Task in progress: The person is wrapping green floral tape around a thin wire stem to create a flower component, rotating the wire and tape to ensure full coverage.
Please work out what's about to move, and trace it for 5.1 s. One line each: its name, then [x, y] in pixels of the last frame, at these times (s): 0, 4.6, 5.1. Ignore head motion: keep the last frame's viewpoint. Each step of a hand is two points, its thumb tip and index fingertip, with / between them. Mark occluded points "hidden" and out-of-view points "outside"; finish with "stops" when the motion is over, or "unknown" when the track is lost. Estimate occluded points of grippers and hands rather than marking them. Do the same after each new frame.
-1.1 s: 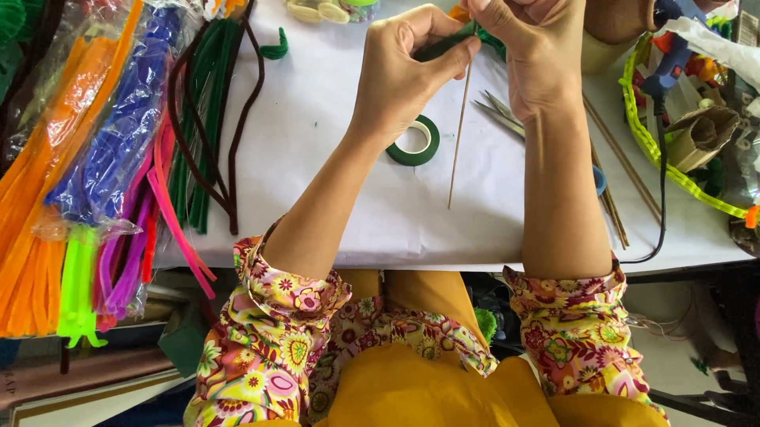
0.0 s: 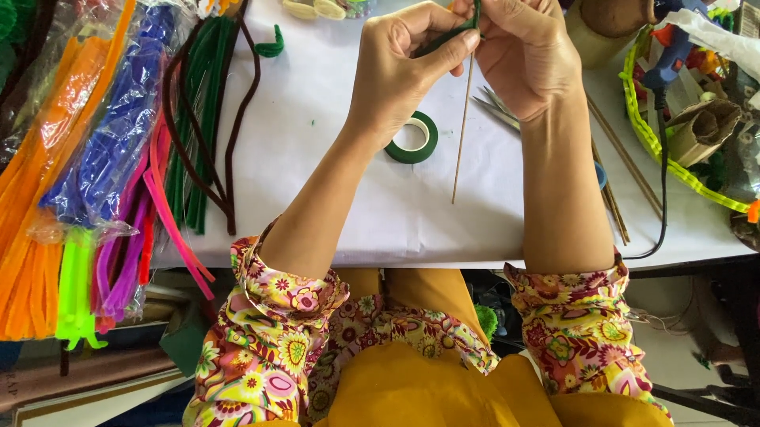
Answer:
left hand: [477, 37]/[474, 42] [488, 45]/[461, 79] [485, 44]/[486, 44]

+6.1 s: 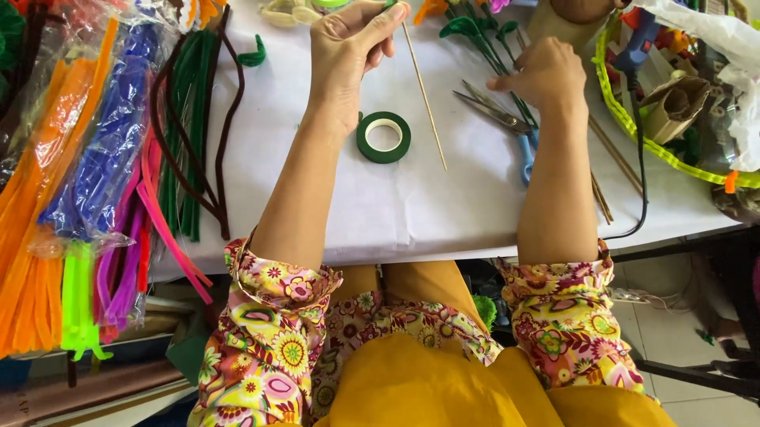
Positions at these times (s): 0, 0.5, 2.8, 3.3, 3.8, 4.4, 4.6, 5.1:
thin wooden stem with yellow flower: [411, 47] [396, 38] [366, 49] [382, 57] [406, 73] [438, 98] stops
bunch of green-stemmed flower buds: [489, 53] [483, 39] [391, 40] stops
left hand: [405, 9]/[401, 23] outside/[389, 6] [358, 11]/[361, 13] [375, 22]/[382, 29] [410, 51]/[413, 59] [446, 89]/[441, 99] [449, 86]/[441, 97] [448, 76]/[422, 101]
right hand: [489, 88]/[518, 74] [515, 65]/[515, 75] unknown

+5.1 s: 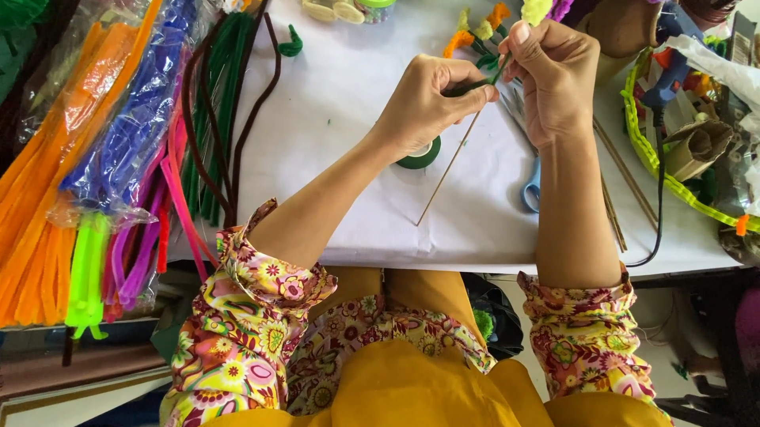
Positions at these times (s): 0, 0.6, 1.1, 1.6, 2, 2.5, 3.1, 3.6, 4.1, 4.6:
thin wooden stem with yellow flower: [480, 111] [489, 108] [488, 106] [492, 106] [491, 103] [480, 99] [477, 100] [453, 72] [427, 38] [473, 18]
green pipe cleaner leaf: [291, 46] [291, 46] [291, 46] [291, 46] [291, 46] [291, 46] [291, 46] [291, 46] [374, 21] outside
left hand: [494, 91]/[465, 112] [499, 93]/[497, 106] [497, 91]/[503, 96] [502, 93]/[507, 103] [500, 91]/[499, 102] [494, 83]/[476, 106] [490, 85]/[479, 100] [451, 36]/[467, 50] [417, 3]/[433, 11] [478, 15]/[482, 28]
right hand: [514, 27]/[510, 54] [524, 43]/[513, 61] [533, 48]/[491, 30] [554, 18]/[546, 23] [515, 46]/[499, 53] [501, 35]/[494, 49] [495, 33]/[498, 56] [430, 52]/[431, 72] [410, 47]/[410, 52] [511, 1]/outside

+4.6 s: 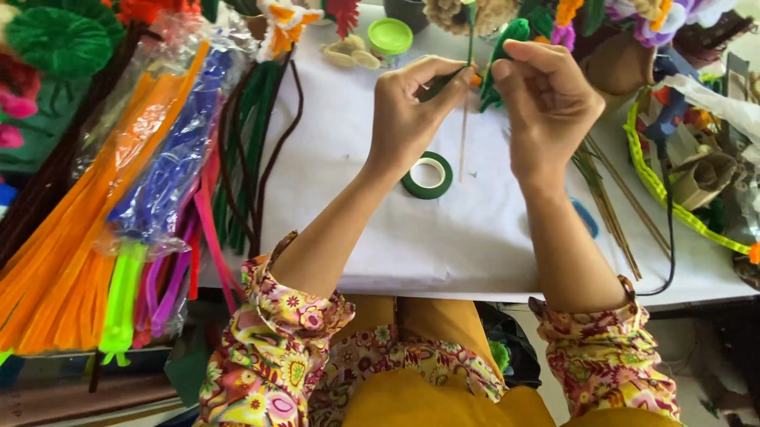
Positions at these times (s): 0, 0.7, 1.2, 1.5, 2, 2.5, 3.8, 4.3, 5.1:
thin wooden stem with yellow flower: [468, 74] [486, 91] [475, 92] [469, 93] [484, 93] [507, 120] [528, 119] [526, 120] [435, 67]
green pipe cleaner leaf: [511, 42] [499, 45] [520, 46] [471, 64] [469, 75] [468, 85] [468, 85] [468, 85] [452, 92]
left hand: [472, 72]/[476, 81] [494, 87]/[488, 103] [480, 80]/[480, 95] [468, 80]/[469, 95] [490, 89]/[490, 100] [513, 122]/[511, 127] [529, 127]/[531, 126] [528, 126]/[529, 125] [437, 40]/[440, 53]
right hand: [501, 60]/[510, 49] [497, 66]/[492, 54] [515, 61]/[549, 42] [487, 87]/[493, 77] [512, 62]/[487, 61] [522, 63]/[508, 82] unknown

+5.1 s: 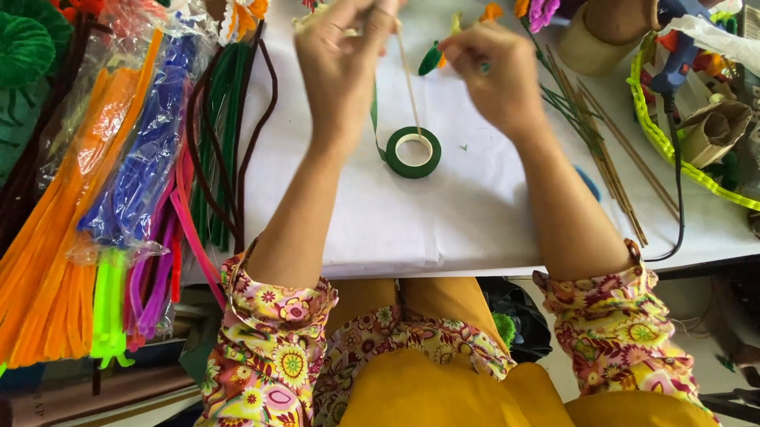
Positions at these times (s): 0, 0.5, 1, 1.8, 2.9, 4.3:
thin wooden stem with yellow flower: [398, 33] [398, 39] [452, 52] [450, 61] [432, 55] [425, 50]
green pipe cleaner leaf: [430, 59] [429, 56] [479, 28] [474, 12] [435, 7] outside
left hand: [395, 1]/[403, 17] [389, 5]/[403, 13] [450, 49]/[458, 48] [450, 49]/[456, 44] [428, 37]/[438, 36] [431, 49]/[429, 50]
right hand: [451, 45]/[441, 49] [435, 62]/[431, 57] [501, 4]/[497, 33] [468, 34]/[470, 42] [432, 59]/[433, 36] [424, 63]/[427, 56]

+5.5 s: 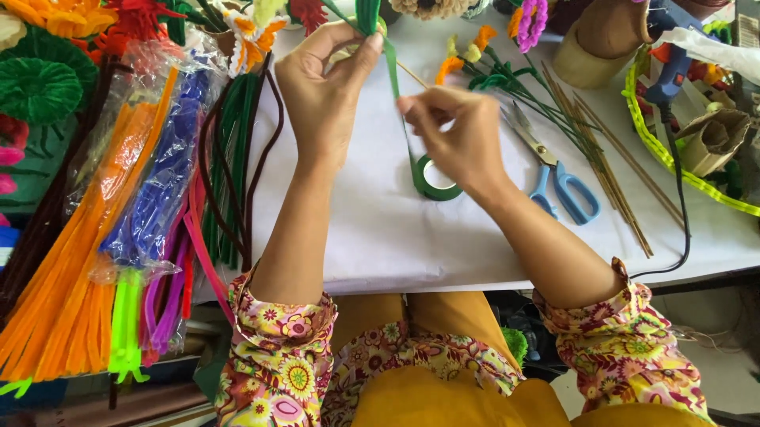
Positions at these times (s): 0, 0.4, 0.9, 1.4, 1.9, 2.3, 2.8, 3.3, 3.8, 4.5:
thin wooden stem with yellow flower: [380, 50] [358, 57] [364, 77] [416, 108] [434, 93] [439, 86] [429, 91] [421, 98] stops
green floral tape roll: [439, 176] [432, 164] [455, 167] stops
green pipe cleaner leaf: [368, 14] [348, 16] [371, 23] [444, 69] [465, 63] [464, 58] [458, 54] [445, 48] [453, 55] [451, 57]
left hand: [382, 38]/[382, 34] [360, 38]/[359, 32] [373, 57]/[373, 45] [428, 101]/[402, 64] [445, 97]/[444, 92] [444, 92]/[447, 89] [436, 85]/[439, 89] [426, 89]/[432, 86] [431, 92]/[433, 88] [435, 92]/[434, 98]
right hand: [400, 103]/[404, 108] [398, 114]/[409, 69] [423, 101]/[412, 118] [434, 91]/[422, 93] [443, 80]/[440, 77] [445, 75]/[442, 67] [438, 89]/[445, 80] [439, 85]/[435, 76] [439, 82]/[444, 83] [435, 92]/[436, 93]

